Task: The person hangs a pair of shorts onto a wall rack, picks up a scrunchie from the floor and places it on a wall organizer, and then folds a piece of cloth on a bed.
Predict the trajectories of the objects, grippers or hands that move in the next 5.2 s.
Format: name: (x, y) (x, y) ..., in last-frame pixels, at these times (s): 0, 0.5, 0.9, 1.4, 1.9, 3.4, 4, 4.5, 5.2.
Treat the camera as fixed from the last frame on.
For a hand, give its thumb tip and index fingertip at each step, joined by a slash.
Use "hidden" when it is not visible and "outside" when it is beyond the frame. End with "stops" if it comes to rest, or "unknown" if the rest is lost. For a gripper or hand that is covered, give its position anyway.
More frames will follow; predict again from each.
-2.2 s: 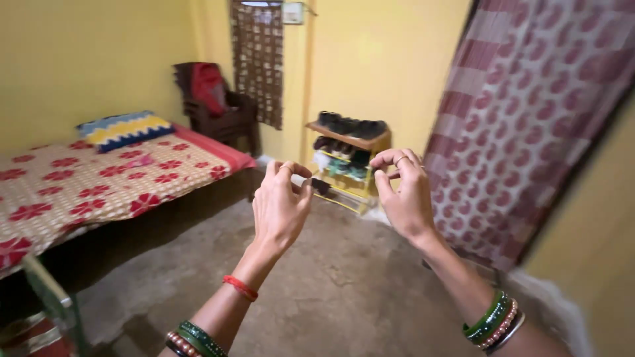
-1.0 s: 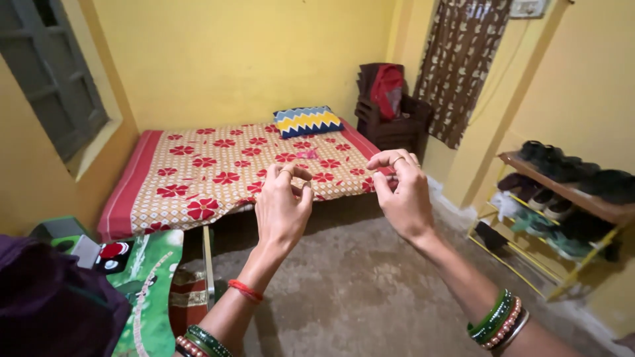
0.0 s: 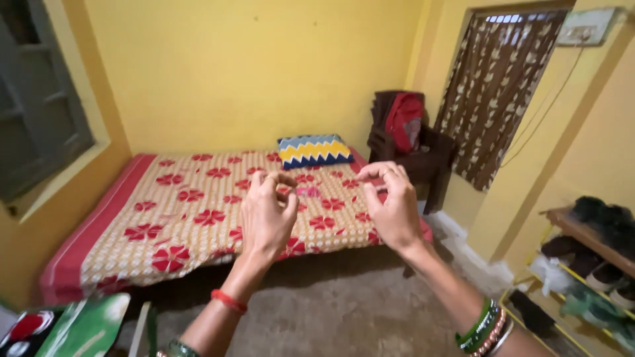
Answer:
small pink patterned cloth: (309, 191) (309, 191) (309, 191) (309, 191) (309, 191) (309, 191) (307, 190) (306, 201) (369, 183)
left hand: (292, 192)/(290, 187) (298, 151)/(297, 148) (304, 132)/(303, 130) (306, 121)/(305, 119) (301, 116)/(300, 115) (298, 154)/(293, 154) (309, 192)/(301, 188) (313, 207)/(301, 203) (320, 206)/(312, 199)
right hand: (367, 183)/(363, 178) (353, 141)/(349, 138) (349, 123)/(346, 120) (346, 115)/(343, 113) (334, 109)/(332, 107) (321, 148)/(317, 147) (313, 187)/(311, 185) (319, 203)/(311, 199) (363, 186)/(362, 182)

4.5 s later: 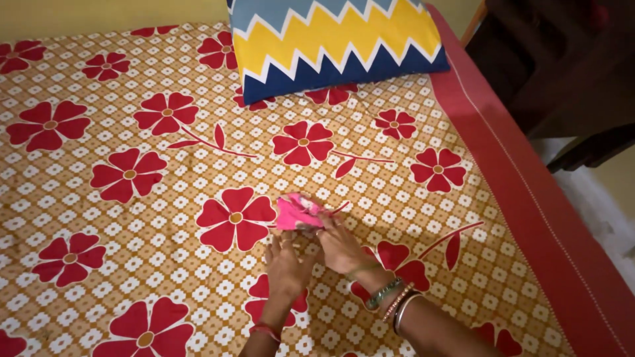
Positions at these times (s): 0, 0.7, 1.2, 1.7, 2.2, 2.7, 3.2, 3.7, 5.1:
small pink patterned cloth: (299, 212) (497, 197) (429, 194) (364, 151) (613, 194) (383, 201) outside (630, 294) (376, 217)
left hand: (316, 256)/(285, 231) (335, 246)/(316, 218) (346, 200)/(333, 176) (350, 201)/(335, 180) (348, 204)/(336, 178) (352, 205)/(338, 178) (374, 218)/(356, 190) (309, 278)/(292, 246) (203, 332)/(175, 306)
right hand: (333, 248)/(312, 225) (482, 219)/(480, 207) (451, 210)/(447, 198) (378, 191)/(373, 187) (533, 178)/(548, 157) (410, 211)/(396, 201) (599, 255)/(598, 239) (557, 243)/(552, 235) (363, 248)/(364, 232)

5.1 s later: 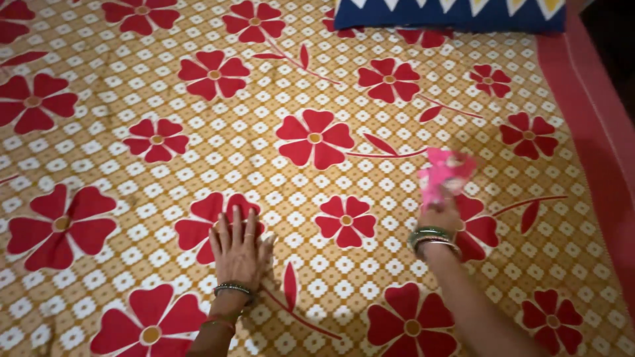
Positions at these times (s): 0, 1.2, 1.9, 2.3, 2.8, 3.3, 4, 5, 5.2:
small pink patterned cloth: (443, 175) (86, 286) outside hidden hidden hidden hidden hidden hidden
left hand: (268, 239)/(246, 210) (48, 256)/(91, 261) outside unknown
right hand: (428, 200)/(432, 184) (111, 244)/(96, 259) (40, 101)/(39, 141) unknown

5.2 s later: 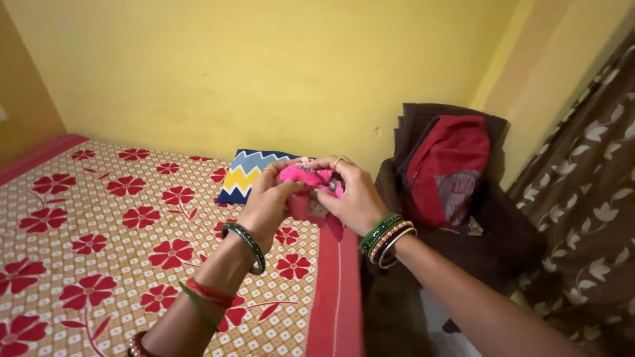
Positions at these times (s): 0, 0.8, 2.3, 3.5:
small pink patterned cloth: (312, 190) (333, 185) (344, 176) (340, 129)
left hand: (299, 180)/(298, 166) (325, 175)/(318, 165) (335, 169)/(320, 164) (340, 125)/(325, 121)
right hand: (316, 192)/(313, 169) (339, 180)/(336, 163) (348, 171)/(341, 157) (343, 120)/(337, 117)

